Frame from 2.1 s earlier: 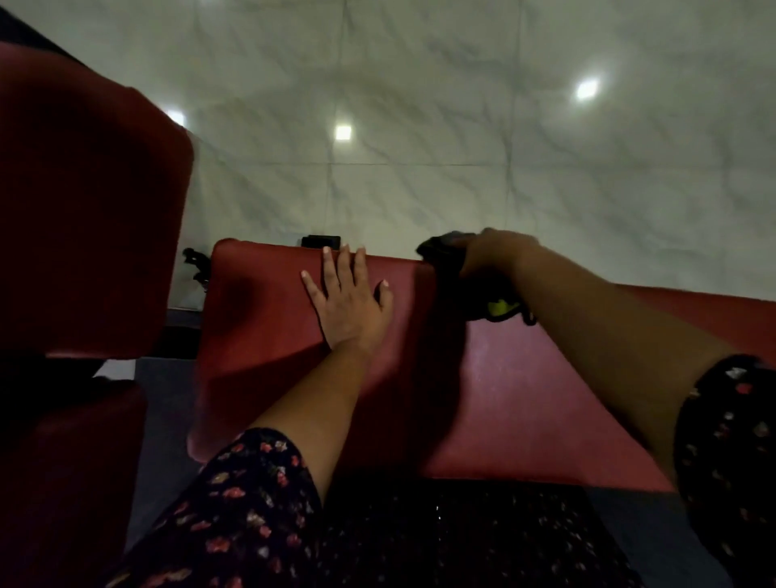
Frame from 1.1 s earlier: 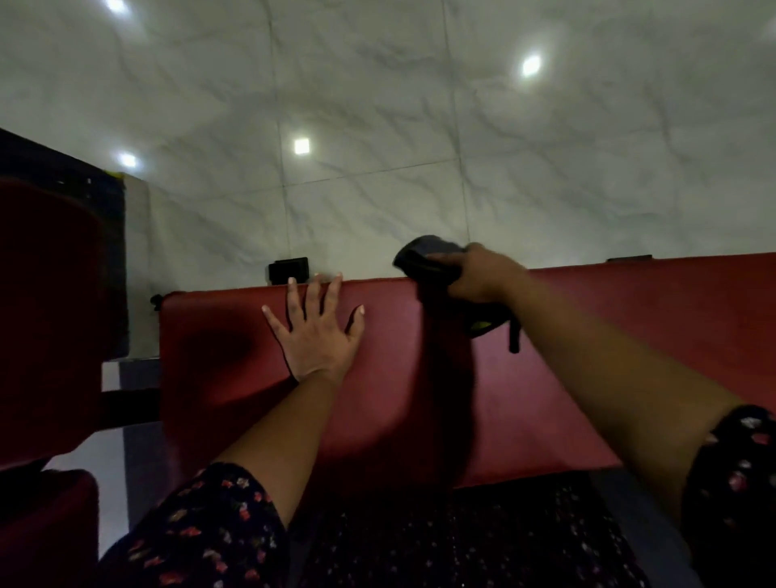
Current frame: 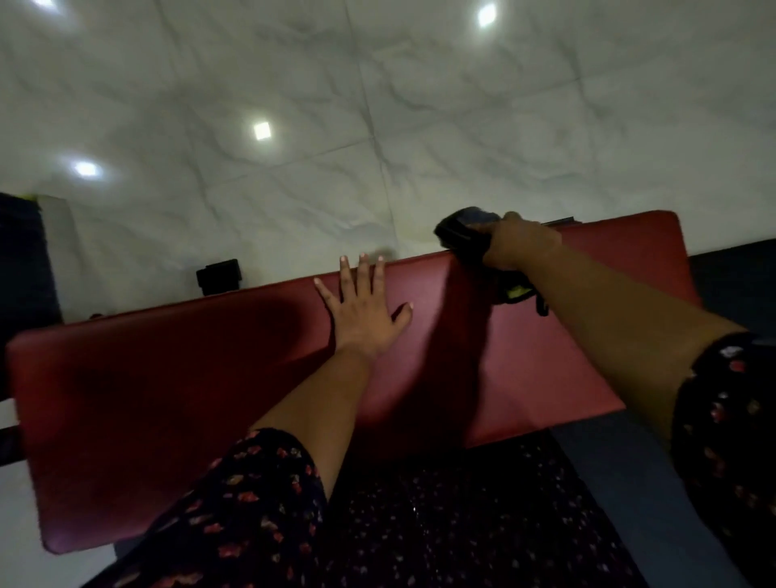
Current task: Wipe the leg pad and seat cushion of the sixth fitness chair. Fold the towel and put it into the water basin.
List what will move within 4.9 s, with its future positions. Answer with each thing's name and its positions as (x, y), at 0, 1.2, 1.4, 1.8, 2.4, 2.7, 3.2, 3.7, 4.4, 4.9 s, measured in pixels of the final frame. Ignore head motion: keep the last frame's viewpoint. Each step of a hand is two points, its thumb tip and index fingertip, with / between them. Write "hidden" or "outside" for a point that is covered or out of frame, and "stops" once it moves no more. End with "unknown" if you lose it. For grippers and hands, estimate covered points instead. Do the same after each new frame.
dark gray towel: (483, 252) (620, 220) (653, 221) (664, 217) (697, 240) (681, 269) outside hidden hidden outside
left hand: (412, 301)/(376, 255) (567, 292)/(564, 229) (584, 300)/(592, 235) (586, 314)/(599, 239) (566, 266)/(577, 206) (535, 311)/(519, 255) (538, 307)/(542, 169) unknown
right hand: (493, 252)/(482, 224) (630, 239)/(599, 209) (657, 239)/(642, 199) (668, 236)/(658, 195) (692, 253)/(731, 207) (676, 274)/(702, 236) outside unknown

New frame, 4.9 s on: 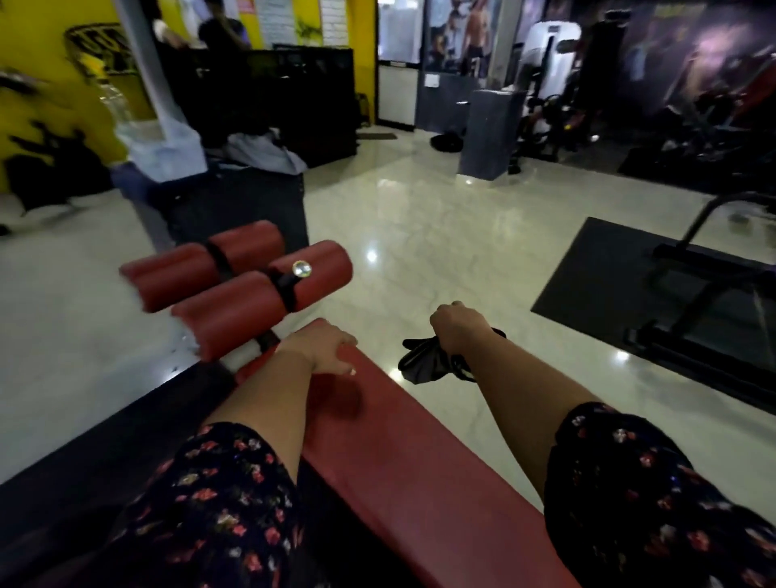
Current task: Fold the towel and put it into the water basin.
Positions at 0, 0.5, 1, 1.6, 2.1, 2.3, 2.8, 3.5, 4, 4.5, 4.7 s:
dark gray towel: (432, 361) (304, 382) (138, 411) (53, 385) (10, 306) (18, 282) (56, 249) (69, 230) (102, 221) (125, 235) (109, 239)
left hand: (352, 372)/(355, 338) (220, 419)/(222, 383) (21, 444)/(21, 405) outside outside outside outside/(4, 257) (23, 237)/(35, 229) (62, 212)/(77, 206) (104, 216)/(126, 214) (96, 218)/(123, 218)
right hand: (447, 326)/(444, 326) (305, 346)/(300, 340) (142, 376)/(145, 374) (54, 355)/(52, 352) (11, 281)/(10, 279) (21, 258)/(20, 258) (58, 230)/(61, 230) (76, 215)/(79, 220) (106, 210)/(114, 212) (132, 223)/(147, 225) (115, 228)/(129, 231)

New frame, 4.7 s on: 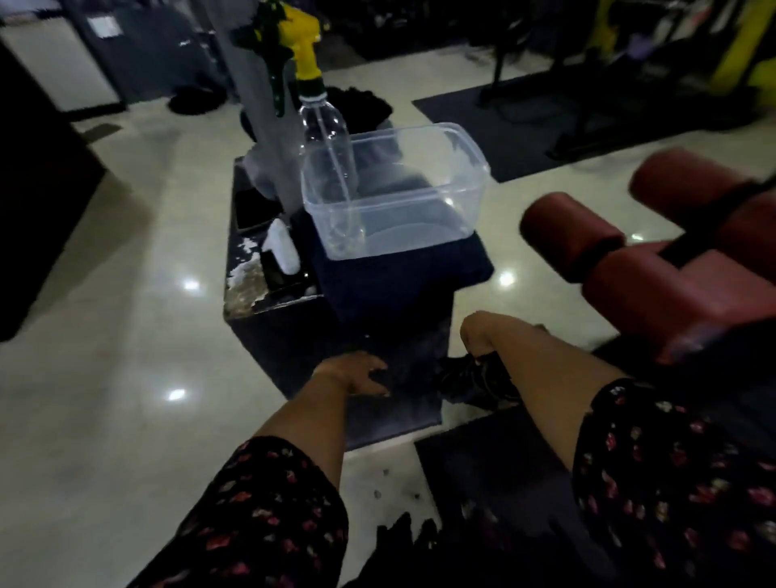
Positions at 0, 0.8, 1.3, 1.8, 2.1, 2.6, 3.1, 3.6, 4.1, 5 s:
dark gray towel: (478, 379) (680, 335) (760, 319) (747, 330) (740, 322) (709, 318) (677, 293) (690, 259) (676, 289) (556, 246)
left hand: (389, 395)/(385, 363) (661, 263)/(649, 308) outside (738, 226)/(706, 240) (714, 213)/(696, 233) (672, 195)/(655, 228) (632, 275)/(623, 256) (591, 232)/(618, 209) (600, 200)/(617, 259) (506, 196)/(514, 203)
right hand: (481, 353)/(477, 344) (713, 333)/(724, 321) outside outside outside outside (757, 325)/(756, 262) outside outside (615, 262)/(633, 234)

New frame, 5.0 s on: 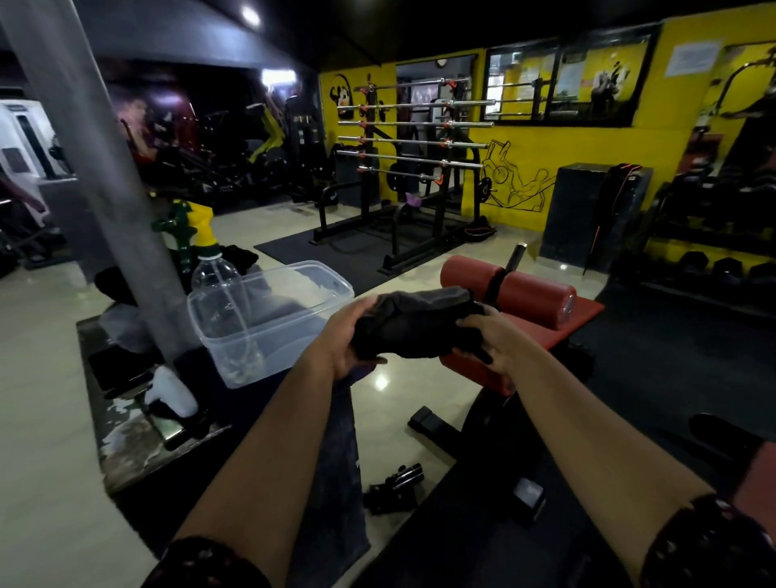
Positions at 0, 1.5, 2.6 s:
dark gray towel: (417, 325) (289, 319) (294, 318)
left hand: (377, 300)/(383, 304) (267, 319)/(258, 326) (282, 323)/(254, 307)
right hand: (453, 326)/(456, 308) (299, 292)/(292, 294) (309, 299)/(301, 297)

